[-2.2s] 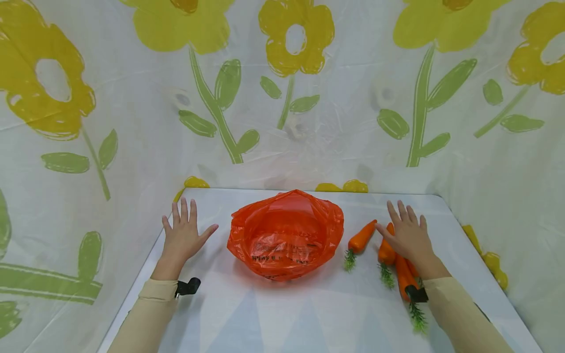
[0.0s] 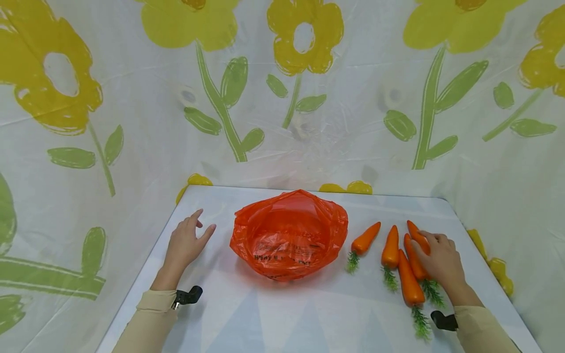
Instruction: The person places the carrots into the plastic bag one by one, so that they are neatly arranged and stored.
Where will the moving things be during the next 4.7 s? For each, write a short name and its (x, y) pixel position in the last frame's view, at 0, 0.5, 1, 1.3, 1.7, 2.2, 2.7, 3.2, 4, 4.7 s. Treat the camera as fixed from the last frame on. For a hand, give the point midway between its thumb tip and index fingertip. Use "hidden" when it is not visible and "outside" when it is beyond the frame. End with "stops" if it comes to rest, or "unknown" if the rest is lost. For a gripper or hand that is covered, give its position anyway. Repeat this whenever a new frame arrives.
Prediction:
left hand: (204, 220) (210, 219) (221, 220) (226, 223) (232, 225) (238, 228) stops

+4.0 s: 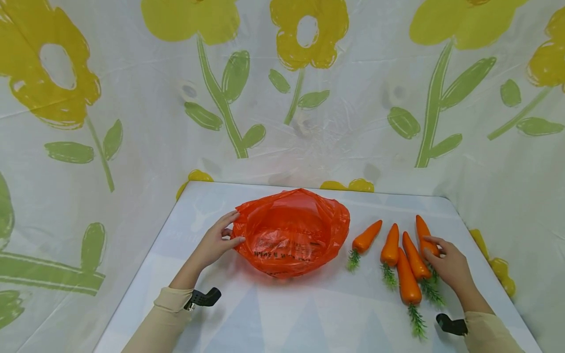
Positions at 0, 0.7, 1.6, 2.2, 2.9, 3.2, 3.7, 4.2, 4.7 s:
orange toy carrot: (425, 236) (425, 232) (414, 226) (408, 227) (400, 227) (397, 227) (391, 227) (385, 225) (381, 225)
right hand: (424, 245) (423, 241) (412, 236) (407, 236) (400, 236) (398, 236) (393, 236) (388, 236) (384, 235)

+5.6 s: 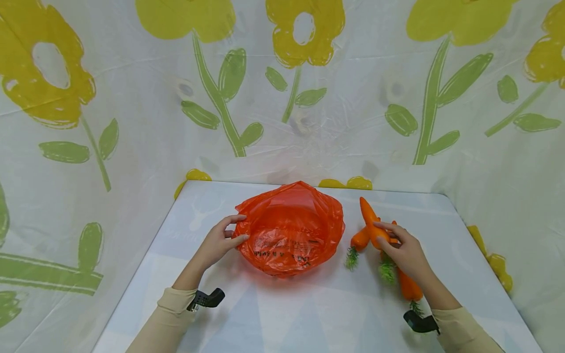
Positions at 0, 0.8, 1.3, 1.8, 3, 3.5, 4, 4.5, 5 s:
orange toy carrot: (371, 221) (364, 218) (360, 215) (357, 211) (344, 206) (337, 207) (326, 207) (318, 208) (308, 211)
right hand: (374, 231) (368, 229) (364, 227) (361, 223) (350, 219) (344, 219) (333, 219) (323, 220) (313, 221)

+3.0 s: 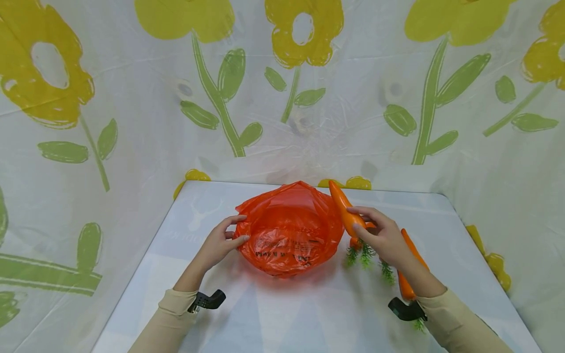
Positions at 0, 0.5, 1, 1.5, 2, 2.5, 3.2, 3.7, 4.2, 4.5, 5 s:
orange toy carrot: (343, 206) (337, 207) (326, 207) (317, 208) (308, 211) (301, 215) (297, 216) (293, 216) (285, 218) (283, 219) (277, 227)
right hand: (350, 218) (343, 218) (332, 219) (323, 220) (313, 221) (304, 224) (297, 221) (293, 219) (283, 220) (281, 220) (275, 224)

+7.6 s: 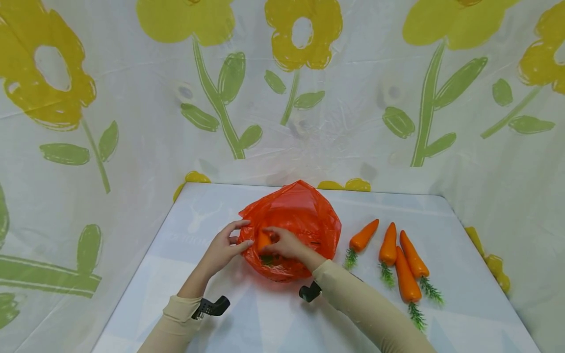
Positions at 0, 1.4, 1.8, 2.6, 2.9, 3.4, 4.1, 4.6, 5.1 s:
right hand: (259, 240) (260, 241) (261, 239) (267, 236) (268, 235) (272, 236) (281, 235) (288, 233) (296, 232)

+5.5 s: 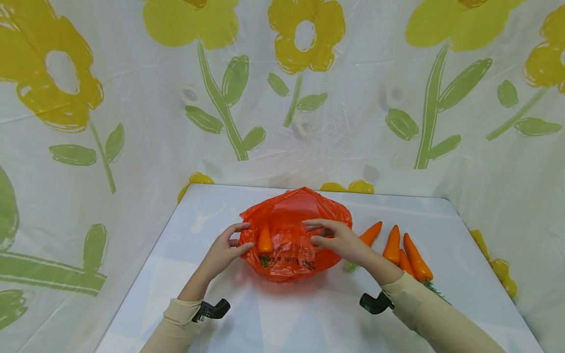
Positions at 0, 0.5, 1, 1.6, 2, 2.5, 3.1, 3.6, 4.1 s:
right hand: (305, 232) (314, 232) (326, 234) (339, 233) (348, 236) (357, 239) (373, 244) (387, 248) (399, 249)

